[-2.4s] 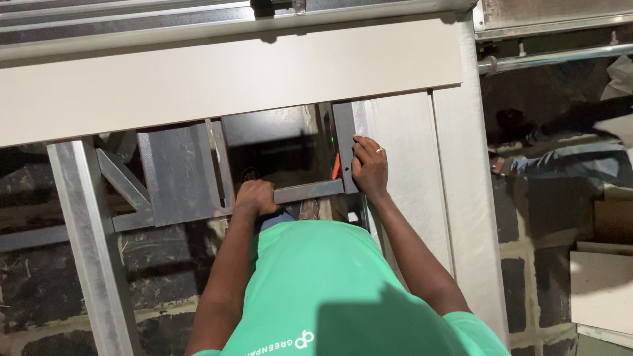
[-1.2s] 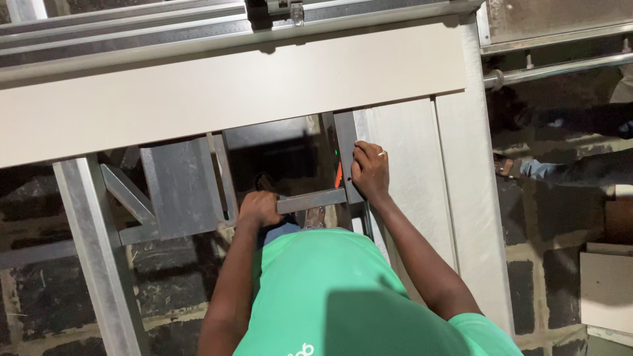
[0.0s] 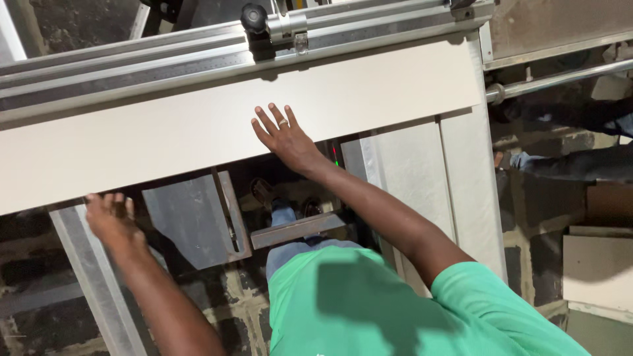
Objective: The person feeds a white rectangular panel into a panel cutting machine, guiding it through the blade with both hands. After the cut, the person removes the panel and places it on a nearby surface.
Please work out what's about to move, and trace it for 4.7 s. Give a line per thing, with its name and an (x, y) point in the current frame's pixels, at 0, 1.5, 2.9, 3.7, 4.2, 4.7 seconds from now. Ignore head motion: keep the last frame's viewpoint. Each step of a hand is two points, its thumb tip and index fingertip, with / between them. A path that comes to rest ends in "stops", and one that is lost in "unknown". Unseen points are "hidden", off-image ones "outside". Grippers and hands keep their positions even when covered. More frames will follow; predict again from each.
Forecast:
white rectangular panel: (242, 121) (306, 93) (328, 75) (222, 65) stops
metal sliding saw table with fence: (277, 188) (276, 170) (272, 159) (278, 169) (282, 180) (282, 190)
left hand: (88, 193)/(93, 192) (212, 137)/(229, 133) (287, 118)/(288, 117) (282, 194)/(275, 194) (280, 215)/(271, 210) (285, 230)/(275, 222)
right hand: (279, 135)/(255, 119) (358, 170)/(365, 149) (363, 161)/(366, 144) (366, 162)/(369, 145) (373, 184)/(376, 168) (380, 225)/(389, 209)

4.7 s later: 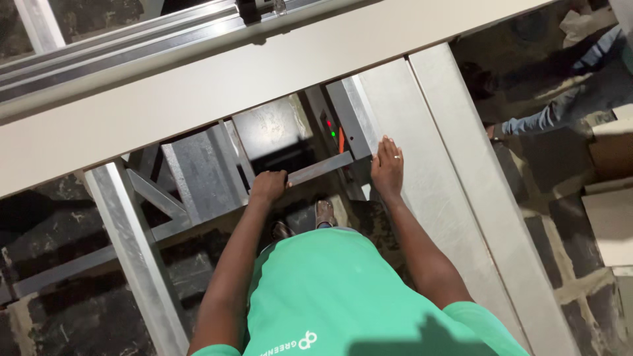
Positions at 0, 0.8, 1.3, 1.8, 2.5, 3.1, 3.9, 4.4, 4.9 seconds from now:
left hand: (291, 182)/(282, 178) (288, 189)/(280, 187) (282, 188)/(274, 186) (282, 183)/(273, 183) (280, 173)/(269, 175) (281, 170)/(268, 173) (280, 160)/(277, 168) stops
right hand: (376, 156)/(381, 140) (371, 205)/(391, 185) (370, 187)/(383, 175) (366, 179)/(380, 164) (355, 156)/(366, 135) (356, 155)/(360, 135) stops

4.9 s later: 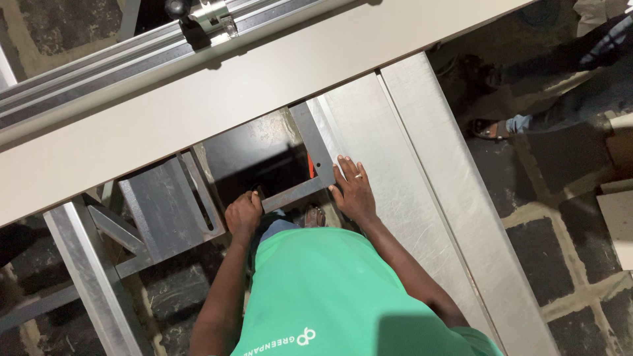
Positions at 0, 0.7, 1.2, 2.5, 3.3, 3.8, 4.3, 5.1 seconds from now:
white rectangular panel: (249, 85) (249, 85) (249, 85) (245, 70) (236, 71) (202, 88) (173, 95) (176, 83)
metal sliding saw table with fence: (257, 160) (257, 161) (257, 161) (250, 145) (240, 146) (235, 141) (233, 147) (229, 142)
left hand: (255, 192)/(254, 198) (254, 193)/(253, 199) (254, 193)/(254, 197) (252, 184)/(249, 189) (247, 180)/(242, 184) (250, 180)/(245, 200) (248, 178)/(244, 195) (248, 175)/(246, 190)
right hand: (332, 187)/(334, 166) (332, 188)/(334, 166) (332, 187)/(335, 166) (274, 74)/(284, 64) (261, 73)/(264, 40) (259, 67)/(266, 53) (259, 70)/(269, 65) (247, 79)/(235, 65)

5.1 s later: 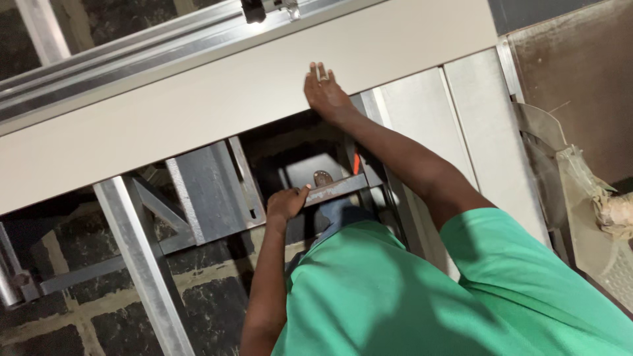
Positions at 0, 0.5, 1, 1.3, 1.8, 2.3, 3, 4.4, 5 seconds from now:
white rectangular panel: (252, 89) (243, 89) (231, 98) (224, 100) (238, 110) (249, 96) (279, 79) (317, 94) (330, 78)
metal sliding saw table with fence: (297, 153) (291, 156) (286, 160) (280, 163) (274, 182) (276, 171) (299, 160) stops
left hand: (308, 186)/(300, 198) (307, 186)/(299, 193) (303, 190)/(297, 199) (298, 196)/(292, 206) (293, 209)/(284, 209) (296, 189)/(290, 192) (233, 162)/(233, 153) (282, 116)/(296, 118) (308, 112)/(313, 117)
right hand: (319, 88)/(309, 73) (313, 96)/(304, 76) (313, 117)/(303, 89) (307, 128)/(299, 97) (306, 143)/(300, 113) (303, 131)/(293, 106) (294, 89)/(280, 70) (387, 124)/(390, 109) (338, 62)/(348, 66)

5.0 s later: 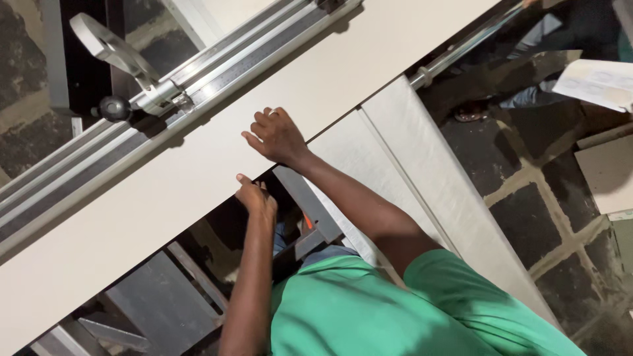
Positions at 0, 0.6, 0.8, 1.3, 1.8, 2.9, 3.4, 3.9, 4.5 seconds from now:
white rectangular panel: (247, 136) (235, 137) (223, 138) (192, 157) (157, 171) (188, 162) (167, 172) (166, 193) (178, 197)
metal sliding saw table with fence: (247, 232) (241, 226) (237, 229) (246, 221) (238, 217) (246, 215) (244, 218) (245, 229) (234, 254)
left hand: (239, 176)/(246, 176) (239, 169)/(239, 166) (243, 204)/(246, 201) (258, 246)/(259, 260) (257, 242)/(257, 258) (258, 241)/(261, 251) (262, 240)/(264, 259) (269, 255)/(262, 263) (188, 288)/(169, 285)
right hand: (247, 136)/(259, 134) (242, 132)/(249, 119) (238, 130)/(240, 113) (236, 124)/(239, 108) (235, 120)/(239, 106) (240, 175)/(213, 161) (232, 170)/(204, 152) (231, 189)/(210, 164) (221, 209)/(208, 185)

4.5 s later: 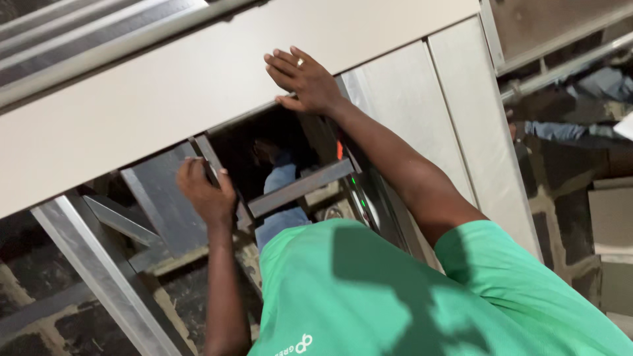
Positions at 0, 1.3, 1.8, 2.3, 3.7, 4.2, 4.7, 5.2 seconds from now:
white rectangular panel: (237, 69) (234, 97) (321, 65) (380, 22) (380, 11) (345, 28) (348, 30) (334, 26)
metal sliding saw table with fence: (277, 150) (284, 151) (284, 151) (284, 151) (274, 132) (267, 142) (274, 154) (281, 142)
right hand: (276, 99)/(271, 67) (246, 106)/(246, 79) (364, 58)/(374, 29) (357, 75)/(365, 52) (335, 34)/outside (335, 27)/outside (326, 54)/(331, 15) (299, 74)/(280, 66)

